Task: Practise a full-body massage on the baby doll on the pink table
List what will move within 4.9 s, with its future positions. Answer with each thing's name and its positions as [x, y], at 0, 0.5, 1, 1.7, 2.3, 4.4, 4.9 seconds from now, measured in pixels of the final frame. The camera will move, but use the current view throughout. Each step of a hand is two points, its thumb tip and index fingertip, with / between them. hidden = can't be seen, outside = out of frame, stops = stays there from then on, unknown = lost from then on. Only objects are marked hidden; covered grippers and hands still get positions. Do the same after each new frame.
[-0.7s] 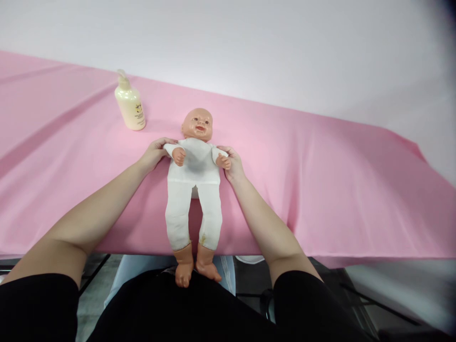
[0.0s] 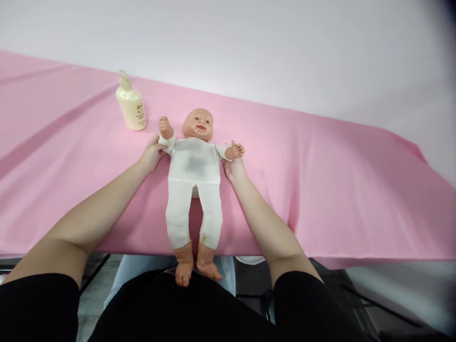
left hand: [167, 149]/[167, 137] [164, 145]/[163, 136] [163, 144]/[161, 137] [164, 139]/[164, 136] [166, 141]/[163, 136] [175, 148]/[169, 140] [179, 154]/[180, 142]
right hand: [229, 146]/[228, 143] [228, 149]/[227, 146] [234, 148]/[235, 146] [226, 148]/[222, 146] [216, 157]/[211, 162] unknown

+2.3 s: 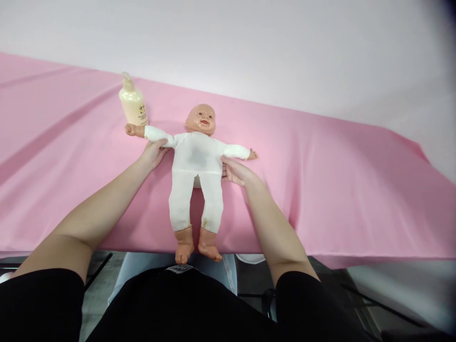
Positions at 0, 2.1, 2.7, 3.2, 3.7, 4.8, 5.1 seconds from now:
left hand: [168, 140]/[165, 136] [176, 147]/[171, 140] [181, 153]/[181, 142] [182, 151]/[185, 143] stops

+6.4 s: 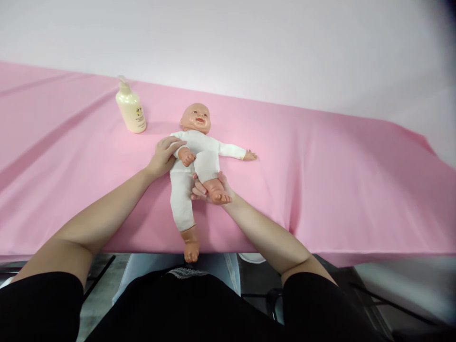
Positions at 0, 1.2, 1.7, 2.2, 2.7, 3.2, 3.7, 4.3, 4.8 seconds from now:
right hand: [218, 171]/[194, 178] [214, 173]/[198, 190] [215, 164]/[195, 180] [224, 188]/[197, 199] [219, 161]/[199, 180] [219, 158]/[200, 177] [226, 180]/[202, 188] [226, 174]/[202, 181] [217, 161]/[198, 176]

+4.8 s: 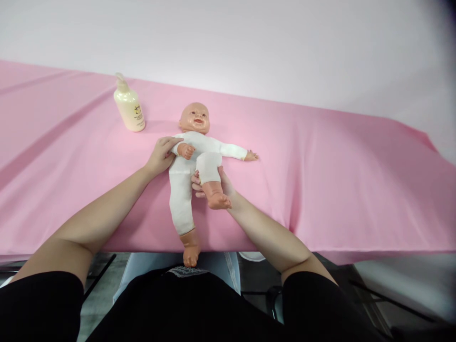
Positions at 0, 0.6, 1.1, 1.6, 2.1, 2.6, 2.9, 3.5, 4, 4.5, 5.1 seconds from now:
left hand: [175, 152]/[183, 141] [176, 148]/[177, 134] [176, 153]/[184, 143] [172, 143]/[170, 131] [173, 143]/[171, 131] [176, 153]/[184, 143] [176, 147]/[176, 135] [163, 136]/[160, 132] [176, 149]/[177, 138] [177, 151]/[179, 140] [159, 134]/[159, 129]
right hand: [217, 160]/[197, 175] [216, 183]/[194, 193] [214, 155]/[199, 167] [204, 171]/[193, 190] [218, 161]/[199, 180] [218, 155]/[195, 165] [219, 162]/[195, 173] [215, 192]/[189, 209] [218, 157]/[197, 170] [217, 158]/[193, 172] [198, 187]/[192, 202]

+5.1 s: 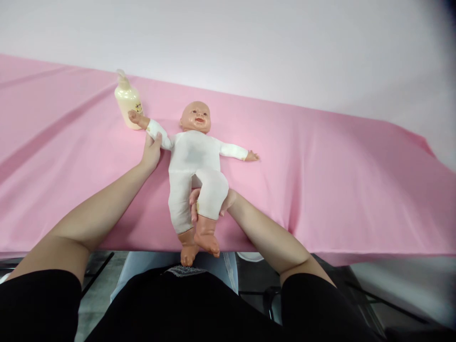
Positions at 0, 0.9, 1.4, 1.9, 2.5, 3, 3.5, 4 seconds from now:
left hand: [159, 133]/[159, 128] [179, 152]/[183, 141] [179, 152]/[185, 142] [175, 142]/[171, 134] [171, 140]/[168, 134] [179, 152]/[185, 142] [166, 138]/[165, 133] [175, 143]/[172, 135]
right hand: [198, 186]/[192, 201] [213, 157]/[193, 168] [211, 157]/[193, 170] [213, 160]/[194, 180] [222, 171]/[194, 187] [216, 156]/[195, 169] [217, 177]/[192, 192] [218, 160]/[192, 172]

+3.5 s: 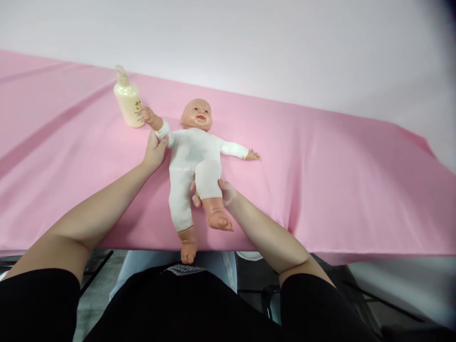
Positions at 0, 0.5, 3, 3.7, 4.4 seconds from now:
left hand: [166, 137]/[165, 131] [175, 141]/[172, 134] [169, 136]/[167, 131] [170, 138]/[167, 135] [178, 146]/[178, 137]
right hand: [217, 176]/[192, 191] [218, 159]/[192, 171] [206, 167]/[187, 190] [207, 168]/[192, 183] [209, 162]/[191, 174]

